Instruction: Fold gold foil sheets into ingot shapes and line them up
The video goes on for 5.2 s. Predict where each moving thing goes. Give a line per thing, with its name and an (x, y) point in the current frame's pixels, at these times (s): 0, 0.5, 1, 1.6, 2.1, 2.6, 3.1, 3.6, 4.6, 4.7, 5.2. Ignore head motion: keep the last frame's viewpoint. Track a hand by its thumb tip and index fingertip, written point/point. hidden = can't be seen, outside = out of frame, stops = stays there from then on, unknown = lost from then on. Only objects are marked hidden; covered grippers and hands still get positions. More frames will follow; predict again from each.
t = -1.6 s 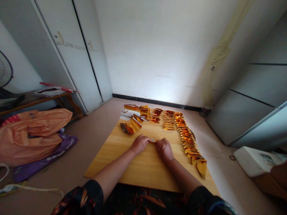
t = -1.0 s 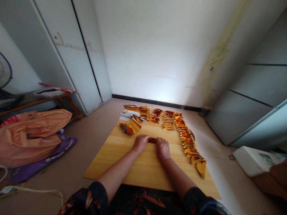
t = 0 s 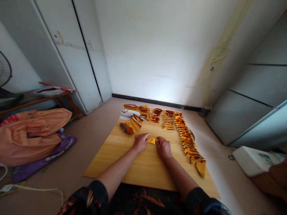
left hand: (146, 140)/(151, 135) (146, 144)/(149, 145) (146, 144)/(150, 144) (149, 144)/(153, 145) unknown
right hand: (158, 141)/(156, 139) (159, 145)/(155, 146) (156, 145)/(155, 146) (157, 145)/(155, 147) (157, 143)/(156, 144) (157, 141)/(157, 143) (157, 142)/(157, 143) (158, 142)/(157, 145) (152, 142)/(156, 142) (154, 143)/(156, 142) (162, 143)/(159, 142)

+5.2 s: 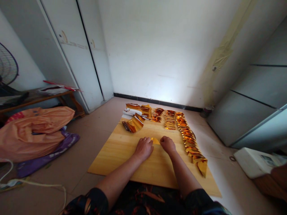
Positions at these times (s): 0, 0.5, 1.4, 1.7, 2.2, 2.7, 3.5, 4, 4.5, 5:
left hand: (152, 147)/(153, 143) (151, 148)/(152, 144) (153, 143)/(154, 142) (153, 144)/(154, 142) (153, 144)/(155, 141) (153, 142)/(155, 141) (150, 141)/(151, 141) stops
right hand: (163, 143)/(160, 142) (150, 140)/(152, 138) (157, 139)/(157, 137) (160, 142)/(159, 138) (158, 141)/(160, 138) (165, 143)/(163, 141) (157, 142)/(154, 141) (157, 142)/(154, 141) stops

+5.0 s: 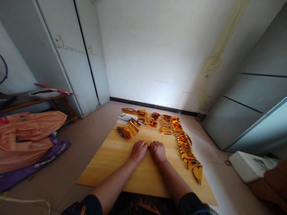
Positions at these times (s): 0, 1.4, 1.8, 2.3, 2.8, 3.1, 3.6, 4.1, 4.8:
folded gold foil piece: (149, 145) (148, 144) (148, 145) (148, 145) (148, 144) (149, 143) (151, 135) (154, 128) (153, 128)
left hand: (146, 147)/(147, 147) (147, 147)/(147, 139) (146, 147)/(147, 140) (147, 146)/(148, 141) (146, 146)/(148, 142) (146, 144)/(148, 139) (148, 143)/(146, 132) (145, 144)/(144, 134) (145, 145)/(145, 135)
right hand: (151, 146)/(151, 148) (152, 145)/(152, 148) (152, 145)/(152, 149) (152, 145)/(151, 149) (151, 145)/(151, 148) (153, 143)/(152, 146) (156, 135)/(156, 138) (156, 128)/(155, 131) (155, 128)/(155, 129)

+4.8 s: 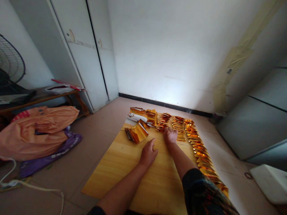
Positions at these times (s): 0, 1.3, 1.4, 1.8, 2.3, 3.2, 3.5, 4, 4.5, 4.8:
gold foil sheet with white back: (139, 132) (139, 132) (139, 132) (139, 132) (139, 132) (140, 129) (140, 128) (152, 135) (155, 145) (155, 142)
left hand: (155, 150)/(155, 139) (155, 150)/(156, 140) (154, 150)/(156, 140) (154, 150)/(156, 140) (150, 143)/(151, 144) unknown
right hand: (165, 130)/(165, 131) (158, 134)/(160, 134) (158, 134)/(161, 134) (159, 134)/(161, 134) (158, 138)/(160, 140) (156, 151)/(158, 155) (157, 151)/(158, 155) (163, 149)/(159, 156) (164, 152)/(160, 148) (161, 151)/(150, 155)

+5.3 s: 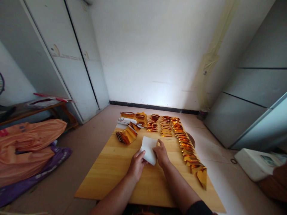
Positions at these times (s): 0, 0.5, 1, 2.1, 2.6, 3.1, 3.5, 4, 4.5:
left hand: (146, 152)/(146, 149) (144, 163)/(151, 153) (144, 160)/(151, 158) (145, 148)/(146, 139) (145, 145)/(145, 140) (145, 145)/(146, 141) (148, 146)/(149, 148) (147, 151)/(149, 146) (146, 152)/(149, 146)
right hand: (153, 148)/(156, 139) (155, 149)/(154, 142) (155, 150)/(155, 149) (155, 143)/(155, 144) (155, 142)/(156, 143) (155, 142)/(156, 142) (155, 143)/(154, 143) (150, 151)/(154, 148) (154, 152)/(155, 148)

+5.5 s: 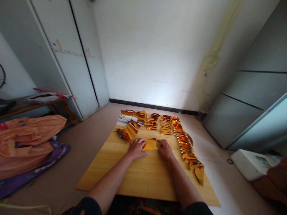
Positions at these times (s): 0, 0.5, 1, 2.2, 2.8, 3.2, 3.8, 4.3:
left hand: (147, 152)/(147, 143) (146, 146)/(148, 144) (145, 142)/(145, 144) (145, 141)/(144, 141) (145, 141)/(145, 141) (147, 143)/(145, 142) (144, 144)/(144, 142) (140, 143)/(143, 142)
right hand: (159, 146)/(156, 141) (154, 149)/(152, 145) (155, 143)/(153, 143) (153, 142)/(153, 142) (154, 141)/(152, 141) (150, 144)/(153, 142) (155, 145)/(153, 143) (157, 145)/(154, 142)

